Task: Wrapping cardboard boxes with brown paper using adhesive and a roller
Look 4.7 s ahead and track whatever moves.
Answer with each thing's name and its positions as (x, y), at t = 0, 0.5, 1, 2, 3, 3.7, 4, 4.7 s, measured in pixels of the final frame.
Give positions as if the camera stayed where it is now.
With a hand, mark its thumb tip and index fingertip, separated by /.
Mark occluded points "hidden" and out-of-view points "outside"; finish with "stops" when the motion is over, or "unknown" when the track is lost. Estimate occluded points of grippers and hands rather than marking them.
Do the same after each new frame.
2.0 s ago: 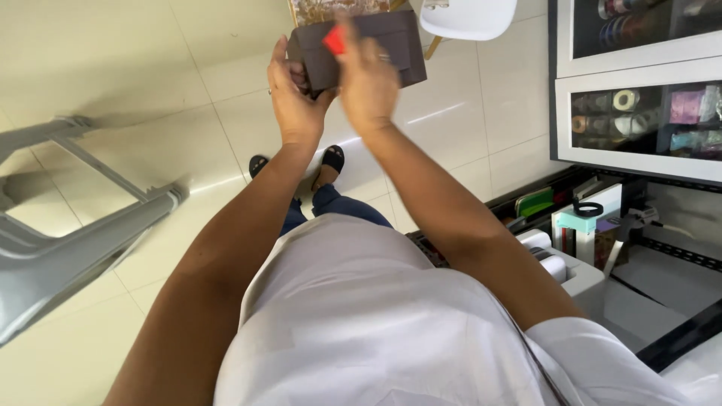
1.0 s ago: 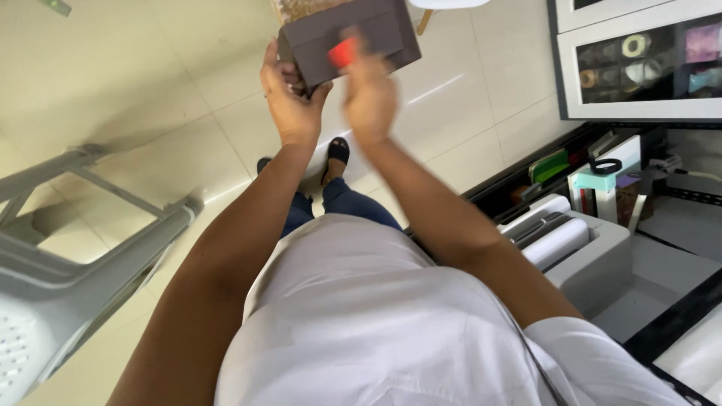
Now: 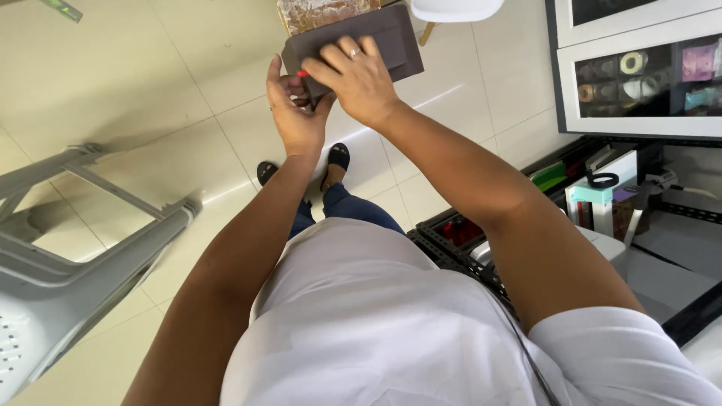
red plastic squeegee: (303, 73) (294, 67) (385, 36) (330, 69) (399, 65) (402, 51) (400, 36) (381, 15)
cardboard box with brown paper wrap: (354, 51) (353, 52) (348, 50) (365, 53) (359, 44) (371, 41) (364, 45) (365, 45)
left hand: (330, 93)/(275, 57) (327, 95)/(276, 58) (332, 94)/(274, 56) (319, 88)/(283, 52) (377, 81)/(374, 58) (376, 76)/(377, 57) (375, 75)/(377, 59) (367, 76)/(367, 56)
right hand: (335, 65)/(308, 61) (322, 64)/(304, 58) (386, 49)/(393, 8) (351, 78)/(360, 37) (400, 71)/(401, 57) (421, 40)/(404, 34) (419, 32)/(405, 30) (390, 17)/(384, 3)

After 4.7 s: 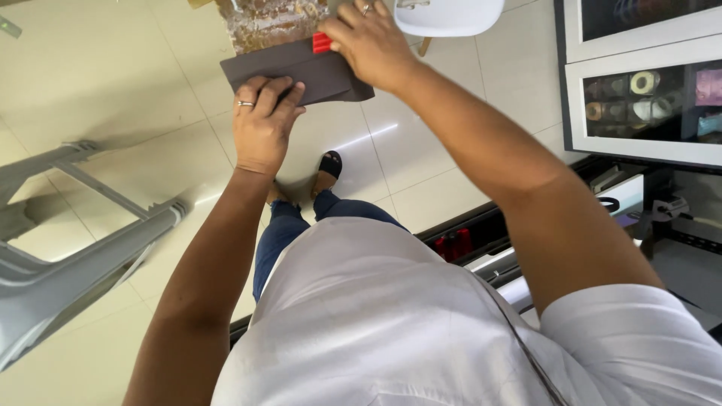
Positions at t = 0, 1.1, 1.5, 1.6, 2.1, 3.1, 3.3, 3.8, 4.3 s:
red plastic squeegee: (323, 43) (336, 54) (349, 50) (271, 73) (256, 70) (369, 52) (341, 27) outside outside
cardboard box with brown paper wrap: (297, 74) (279, 82) (276, 80) (288, 84) (286, 79) (281, 78) (274, 81) (291, 73) (288, 69)
left hand: (303, 105)/(298, 86) (283, 122)/(212, 74) (250, 123)/(204, 80) (232, 114)/(215, 84) (204, 101)/(212, 82) (212, 96)/(219, 76) (220, 96)/(226, 79) (251, 106)/(243, 84) (279, 107)/(246, 75)
right hand: (332, 45)/(324, 31) (328, 70)/(336, 35) (336, 65)/(341, 31) (279, 88)/(272, 52) (274, 88)/(259, 51) (360, 67)/(371, 42) unknown

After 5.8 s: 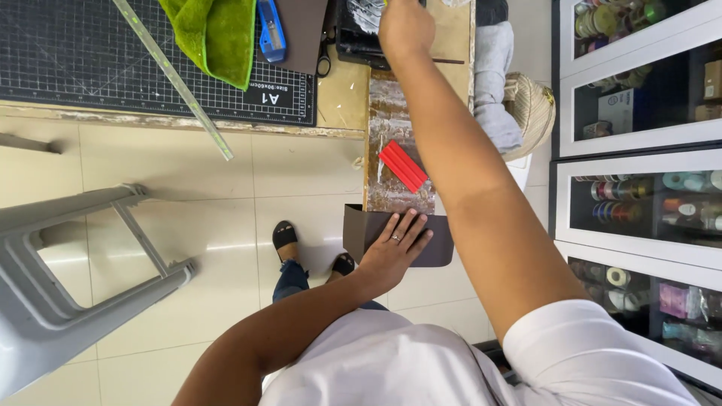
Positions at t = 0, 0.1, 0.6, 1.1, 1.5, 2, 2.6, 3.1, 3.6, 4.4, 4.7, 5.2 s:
cardboard box with brown paper wrap: (395, 237) (397, 235) (410, 248) (393, 241) (393, 258) (389, 244) (389, 239) (387, 239) (396, 249) (394, 244) (392, 240) (390, 239)
small roller with yellow handle: (378, 9) (380, 18) (588, 150) (468, 294) (427, 280) (441, 284) (479, 278) (462, 287) (436, 277) (473, 280) (417, 300) (392, 284)
left hand: (401, 253)/(430, 231) (404, 254)/(431, 231) (431, 257)/(448, 229) (388, 285)/(369, 257) (394, 283)/(367, 275) (383, 267)/(362, 258) (379, 257)/(362, 242) (379, 254)/(358, 243) (384, 264)/(361, 245) (391, 260)/(362, 244) (385, 255)/(364, 236) (385, 257)/(369, 234)
right hand: (391, 17)/(383, 9) (397, 30)/(391, 24) (568, 146)/(573, 149) (503, 307)/(495, 300) (464, 288)/(453, 284) (473, 290)/(463, 284) (506, 289)/(498, 283) (499, 298)/(492, 293) (471, 284)/(462, 281) (497, 311)/(491, 295) (430, 337)/(429, 312) (394, 327)/(403, 302)

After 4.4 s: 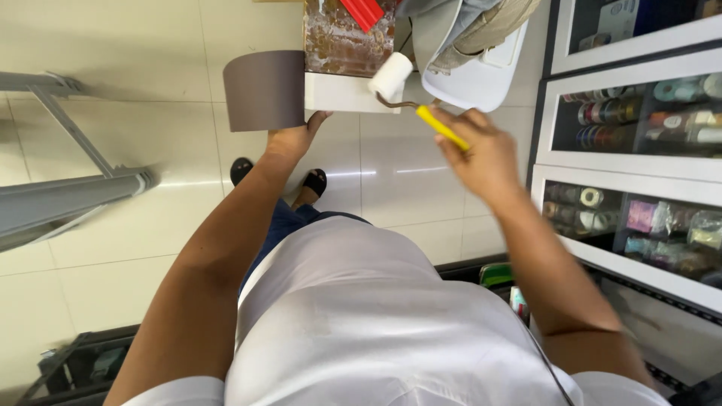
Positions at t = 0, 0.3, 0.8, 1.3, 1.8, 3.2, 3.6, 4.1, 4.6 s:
cardboard box with brown paper wrap: (333, 92) (335, 96) (332, 93) (330, 94) (338, 99) (331, 96) (335, 96) (319, 89) (347, 66)
small roller with yellow handle: (410, 99) (339, 120) (311, 102) (306, 121) (339, 131) (419, 107) (459, 74) hidden hidden
left hand: (328, 110)/(297, 94) (327, 114)/(303, 92) (327, 116)/(308, 88) (322, 108)/(306, 86) (328, 115)/(314, 101) (329, 110)/(304, 85) (332, 112)/(296, 82) (277, 121)/(263, 102) (433, 137)/(400, 57)
right hand: (436, 140)/(428, 115) (356, 167)/(354, 134) (315, 157)/(324, 125) (306, 162)/(319, 131) (355, 178)/(357, 147) (460, 119)/(443, 106) (490, 98)/(488, 75) outside (403, 153)/(382, 47)

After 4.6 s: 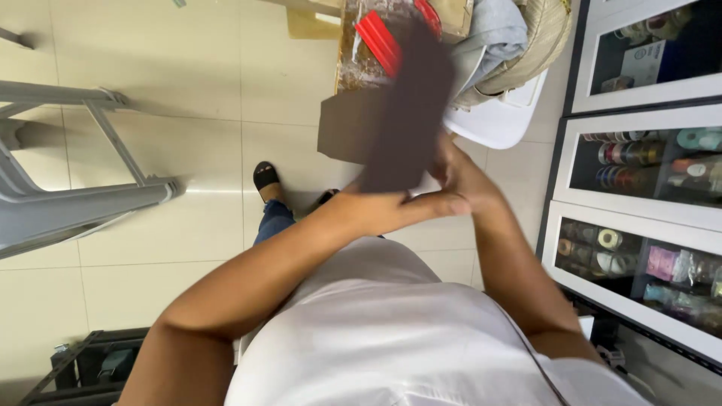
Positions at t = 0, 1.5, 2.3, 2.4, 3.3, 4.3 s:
red plastic squeegee: (379, 43) (379, 43) (310, 119) (310, 114) (309, 69) (329, 136)
cardboard box with brown paper wrap: (378, 126) (382, 132) (352, 145) (350, 145) (353, 136) (377, 133)
left hand: (453, 200)/(427, 124) (334, 132)/(334, 130) (336, 140)/(284, 121) (336, 141)/(280, 121) (337, 142)/(308, 123) (341, 117)/(322, 112)
right hand: (423, 205)/(410, 107) (432, 138)/(436, 142) (324, 118)/(315, 113) (319, 112)/(319, 112) (331, 79)/(326, 74) (342, 136)/(336, 130)

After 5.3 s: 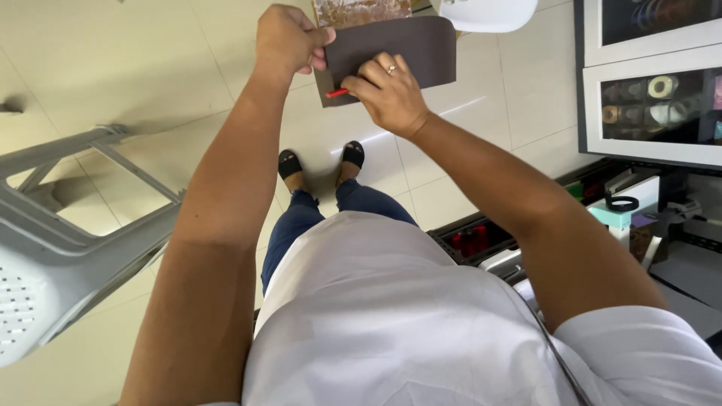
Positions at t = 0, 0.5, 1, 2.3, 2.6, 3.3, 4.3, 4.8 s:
red plastic squeegee: (338, 92) (344, 91) hidden (391, 48) (374, 63) (359, 68) (407, 110) (397, 118)
cardboard box with brown paper wrap: (381, 60) (387, 63) (380, 72) (381, 64) (398, 58) (393, 57) (406, 53) (394, 59)
left hand: (334, 34)/(321, 45) (333, 36)/(322, 48) (304, 45)/(314, 57) (341, 66)/(327, 77) (373, 93)/(333, 69) (362, 83)/(330, 62) (370, 99)/(389, 68) (394, 52)/(435, 54)

